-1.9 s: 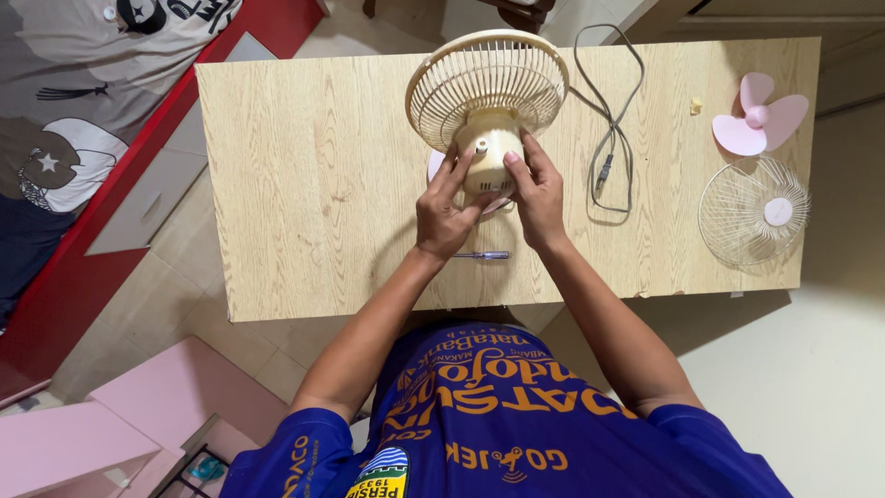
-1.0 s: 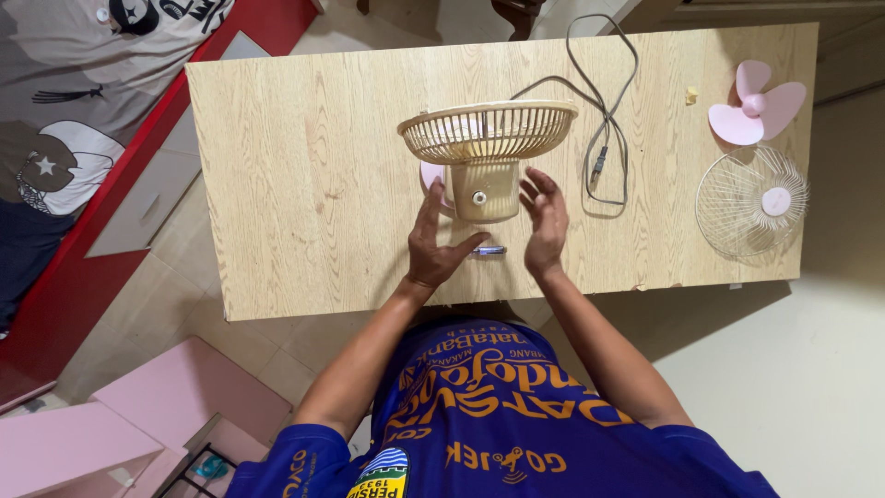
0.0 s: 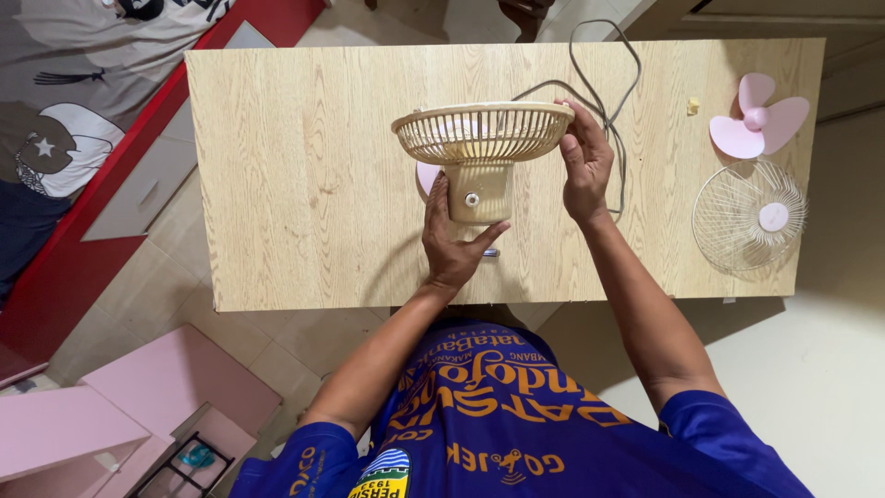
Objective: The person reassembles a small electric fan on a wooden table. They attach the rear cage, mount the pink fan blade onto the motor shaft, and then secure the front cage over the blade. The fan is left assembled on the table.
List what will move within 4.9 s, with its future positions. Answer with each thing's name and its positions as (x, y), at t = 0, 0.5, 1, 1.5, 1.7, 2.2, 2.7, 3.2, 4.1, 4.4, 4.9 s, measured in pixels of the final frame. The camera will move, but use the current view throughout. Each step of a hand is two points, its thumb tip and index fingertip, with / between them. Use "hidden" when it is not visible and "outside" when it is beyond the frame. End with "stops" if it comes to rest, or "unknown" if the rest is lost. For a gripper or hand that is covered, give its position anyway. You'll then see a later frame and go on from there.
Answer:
cream desk fan body with rear cage: (481, 155) (484, 158) (484, 159) (487, 160) (490, 161) (491, 160) (488, 159) (491, 157) (483, 160) (476, 146) (473, 132)
left hand: (506, 226)/(445, 177) (517, 211)/(426, 148) (512, 212)/(417, 155) (496, 224)/(465, 183) (484, 225)/(456, 176) (451, 217)/(447, 150) (492, 236)/(438, 189) (482, 219)/(429, 180) (443, 202)/(428, 121) (506, 241)/(452, 192) (468, 215)/(441, 173)
right hand: (566, 137)/(567, 102) (557, 148)/(569, 107) (549, 167)/(588, 131) (503, 204)/(507, 176) (497, 212)/(508, 187) (489, 228)/(498, 203) (588, 102)/(574, 78) (465, 90)/(451, 62) (526, 78)/(520, 61) (512, 67)/(503, 39) (534, 63)/(523, 56)

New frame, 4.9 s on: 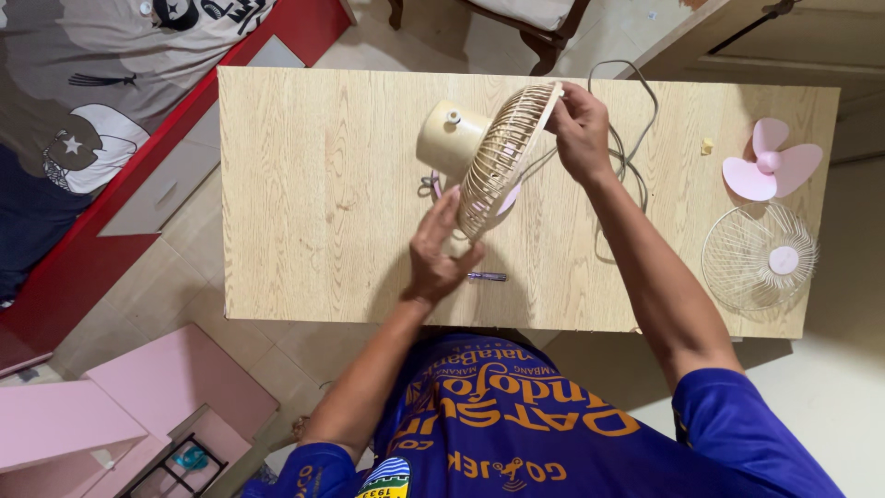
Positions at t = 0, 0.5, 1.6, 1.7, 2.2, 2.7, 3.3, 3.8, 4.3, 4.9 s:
cream desk fan body with rear cage: (488, 155) (493, 133) (486, 143) (487, 146) (500, 147) (491, 141) (491, 131) (494, 130) (494, 141) (497, 134)
left hand: (479, 233)/(457, 192) (428, 156)/(444, 114) (416, 133)/(427, 115) (420, 121)/(432, 103) (435, 173)/(438, 143) (420, 177)/(420, 143) (411, 128)/(422, 114) (416, 118)/(427, 108) (420, 146)/(425, 127) (422, 125)/(435, 116)
right hand: (550, 94)/(539, 88) (573, 154)/(566, 150) (548, 196)/(556, 177) (541, 208)/(547, 190) (579, 168)/(577, 150) (579, 161)/(572, 134) (582, 140)/(562, 133) (588, 129)/(564, 128) (584, 152)/(568, 139) (595, 128)/(566, 126)

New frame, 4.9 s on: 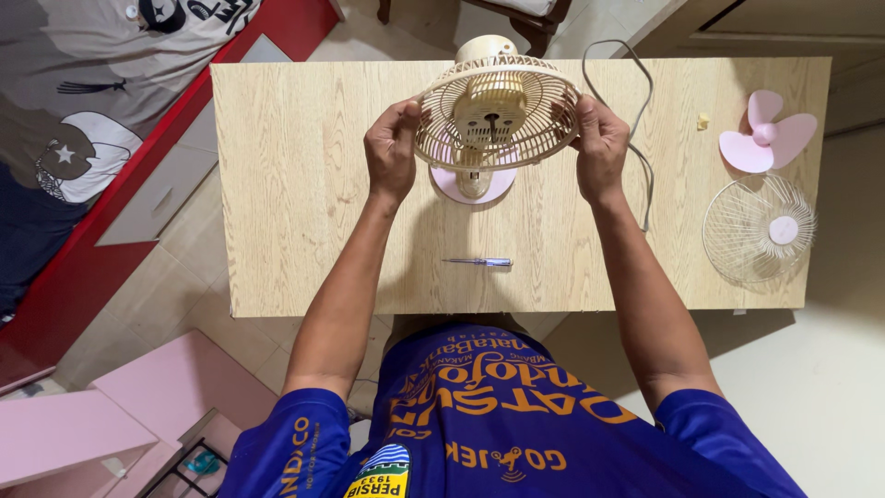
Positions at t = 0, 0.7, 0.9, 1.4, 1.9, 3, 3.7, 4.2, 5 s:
cream desk fan body with rear cage: (489, 116) (484, 120) (484, 120) (508, 108) stops
pink three-leaf fan blade: (765, 134) (765, 134) (765, 134) (765, 134) (765, 134) (765, 134) (756, 147) (741, 158) (687, 198)
left hand: (413, 108)/(426, 99) (410, 133)/(413, 110) (409, 136)/(402, 107) (429, 202)/(414, 182) (510, 244)/(502, 206) (764, 226)/(765, 195) (768, 153)/(769, 128) (768, 129)/(763, 109) (704, 178)/(694, 155)
right hand: (588, 102)/(559, 102) (578, 122)/(562, 101) (575, 123)/(563, 99) (573, 176)/(578, 148) (598, 228)/(616, 207) (789, 250)/(808, 235) (804, 155)/(821, 141) (814, 160)/(826, 149) (781, 199)/(786, 188)

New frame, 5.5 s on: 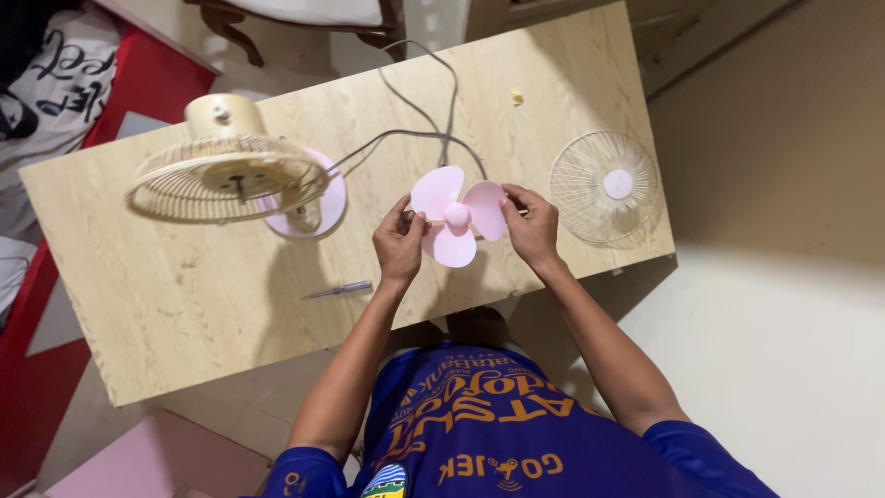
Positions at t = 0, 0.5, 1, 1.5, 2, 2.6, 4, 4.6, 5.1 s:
cream desk fan body with rear cage: (238, 169) (238, 169) (238, 169) (238, 169) (238, 169) (238, 169) (238, 169) (238, 169) (243, 136)
pink three-leaf fan blade: (456, 214) (367, 239) (325, 241) (306, 234) (295, 227) (293, 223) (289, 207) (295, 209) (290, 199)
left hand: (421, 215)/(410, 194) (318, 246)/(309, 223) (265, 253)/(256, 231) (250, 252)/(240, 232) (236, 250)/(234, 238) (238, 254)/(236, 244) (239, 248)/(235, 238) (179, 207)/(146, 176) (163, 168)/(150, 140)
right hand: (503, 199)/(504, 186) (398, 227)/(400, 212) (346, 231)/(345, 216) (327, 226)/(320, 211) (318, 224)/(312, 214) (317, 213)/(312, 205) (261, 234)/(254, 215) (267, 235)/(267, 214) (263, 219)/(269, 203)

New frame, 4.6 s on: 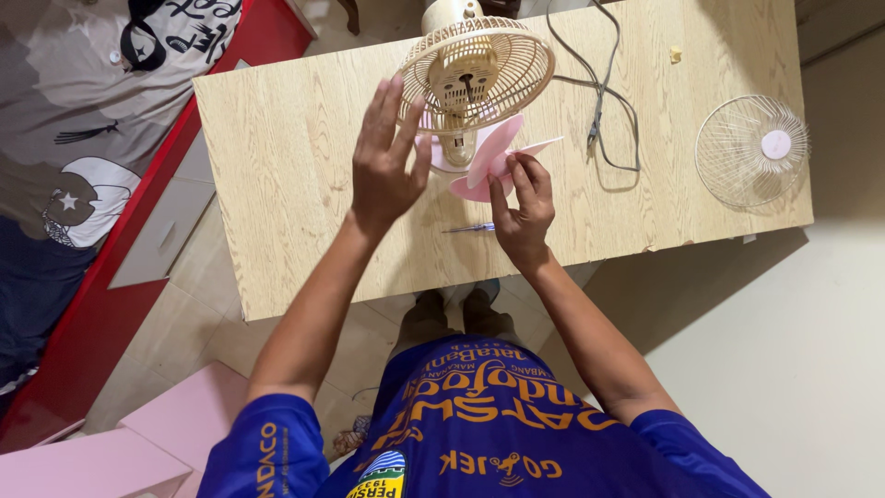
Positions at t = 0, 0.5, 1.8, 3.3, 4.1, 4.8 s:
cream desk fan body with rear cage: (470, 76) (487, 71) (494, 78) (487, 80) (480, 77) (474, 76)
pink three-leaf fan blade: (496, 160) (490, 148) (486, 123) (482, 136) (488, 122) (475, 119)
left hand: (425, 136)/(420, 98) (428, 93)/(441, 60) (428, 100)/(452, 72) (429, 103)/(451, 77) (428, 103)/(448, 77) (420, 98)/(440, 66)
right hand: (492, 177)/(508, 154) (487, 162)/(507, 145) (478, 134)/(497, 119) (478, 143)/(502, 126) (484, 125)/(495, 126) (470, 133)/(485, 114)

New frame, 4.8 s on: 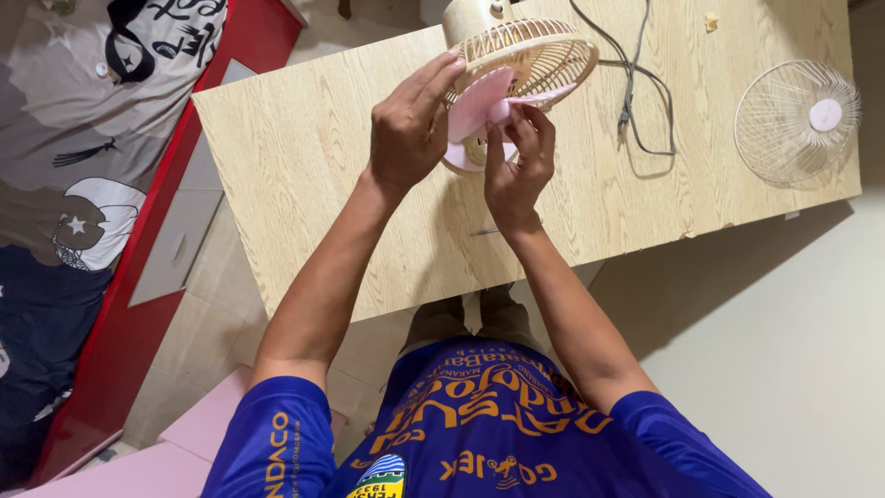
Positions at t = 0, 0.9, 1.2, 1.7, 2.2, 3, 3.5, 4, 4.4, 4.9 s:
cream desk fan body with rear cage: (503, 69) (502, 65) (500, 58) (498, 58) (497, 64) (469, 19) (466, 22) (471, 33) (471, 25) (474, 34)
pink three-leaf fan blade: (499, 111) (494, 110) (493, 103) (490, 103) (494, 103) (458, 48) (463, 47) (472, 61) (465, 53) (476, 66)
left hand: (441, 94)/(462, 59) (438, 77)/(465, 39) (442, 76)/(466, 40) (427, 81)/(472, 37) (423, 91)/(457, 50) (374, 22)/outside (374, 25)/outside (380, 43)/outside (376, 38)/outside (389, 53)/(397, 4)
right hand: (494, 126)/(510, 105) (492, 125)/(507, 97) (490, 116)/(507, 94) (489, 124)/(499, 97) (492, 123)/(508, 98) (457, 62)/(472, 31) (459, 72)/(473, 37) (456, 78)/(476, 65) (462, 86)/(472, 52) (469, 78)/(485, 59)

